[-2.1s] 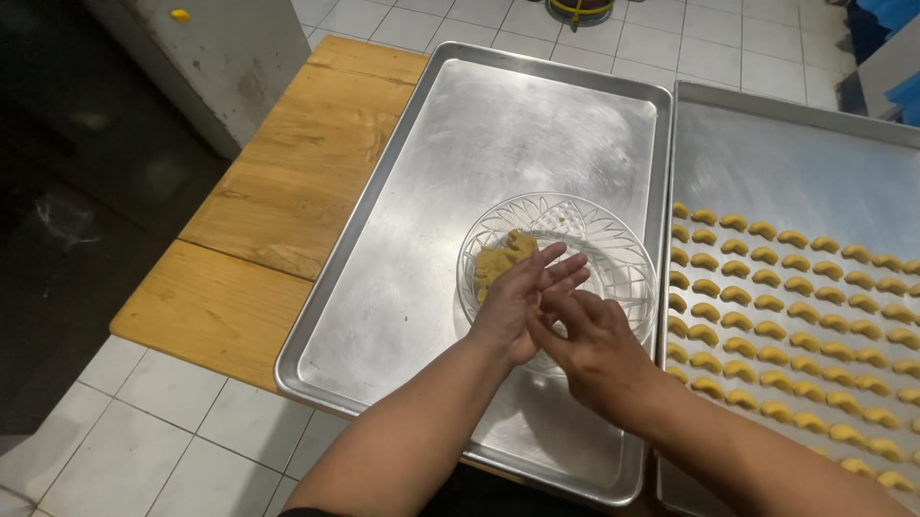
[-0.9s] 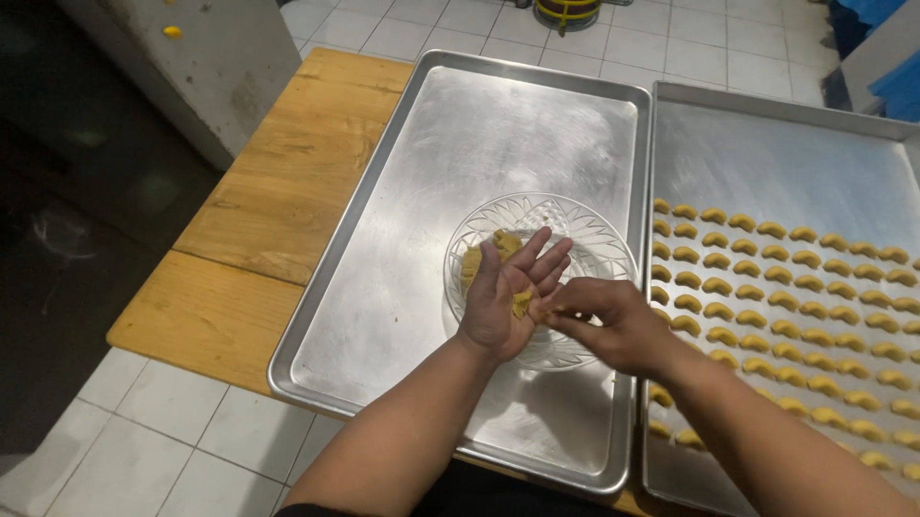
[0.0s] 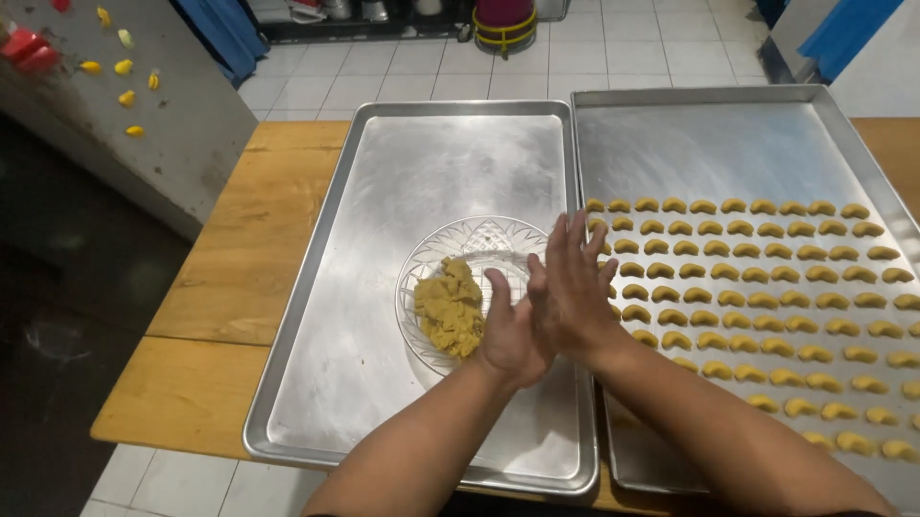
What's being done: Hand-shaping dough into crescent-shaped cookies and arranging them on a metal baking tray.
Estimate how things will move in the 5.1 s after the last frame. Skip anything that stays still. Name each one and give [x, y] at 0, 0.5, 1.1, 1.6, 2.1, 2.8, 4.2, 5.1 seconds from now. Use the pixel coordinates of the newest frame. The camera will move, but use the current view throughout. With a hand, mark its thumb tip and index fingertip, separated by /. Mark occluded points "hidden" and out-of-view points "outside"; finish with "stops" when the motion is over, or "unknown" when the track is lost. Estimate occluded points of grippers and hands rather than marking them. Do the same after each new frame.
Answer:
small yellow dough piece: hidden hidden hidden hidden hidden hidden [544, 341] [770, 405]
left hand: [472, 262]/[587, 253] [488, 283]/[585, 265] [490, 295]/[556, 243] [476, 274]/[586, 262] [479, 286]/[585, 267] [477, 298]/[538, 283] [466, 292]/[561, 273] [793, 326]/[759, 324]
right hand: [526, 273]/[558, 218] [551, 314]/[586, 222] [531, 353]/[563, 244] [514, 346]/[564, 250] [519, 331]/[569, 250] [504, 340]/[561, 263] [555, 306]/[564, 227] [763, 409]/[772, 427]

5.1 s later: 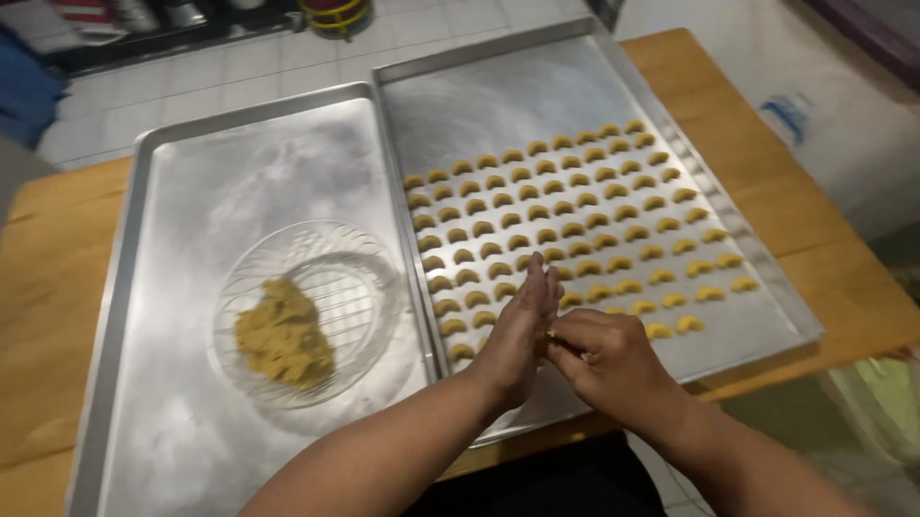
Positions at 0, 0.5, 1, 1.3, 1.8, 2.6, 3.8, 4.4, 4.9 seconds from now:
small yellow dough piece: [551, 335] [667, 325] [746, 304] [746, 311] [754, 306] hidden hidden hidden hidden
small yellow dough piece: hidden hidden hidden hidden hidden hidden hidden [302, 354] [318, 343]
left hand: [535, 262]/[546, 259] [657, 285]/[645, 268] [725, 322]/[701, 303] [713, 322]/[694, 305] [697, 313]/[688, 295] [259, 296]/[259, 276] [212, 293]/[223, 280] [264, 298]/[319, 278] [231, 320]/[320, 287]
right hand: [545, 341]/[554, 355] [668, 333]/[666, 316] [749, 309]/[748, 294] [749, 315]/[747, 305] [756, 313]/[753, 285] [392, 330]/[385, 320] [338, 328]/[342, 323] [370, 355]/[286, 343] [294, 310]/[277, 272]

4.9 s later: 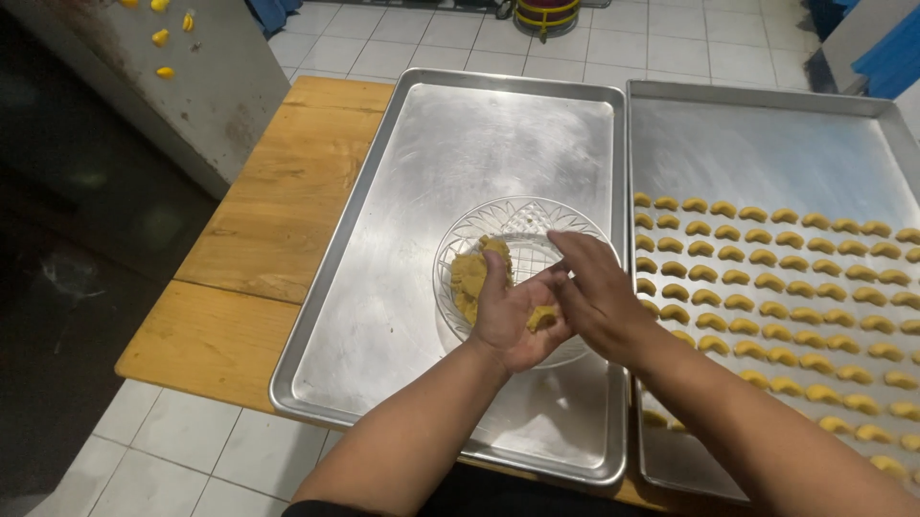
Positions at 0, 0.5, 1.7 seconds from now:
left hand: [475, 261]/[565, 266] [518, 250]/[617, 242] [536, 271]/[612, 268]
right hand: [558, 279]/[549, 238] [569, 283]/[604, 205] [573, 399]/[594, 292]

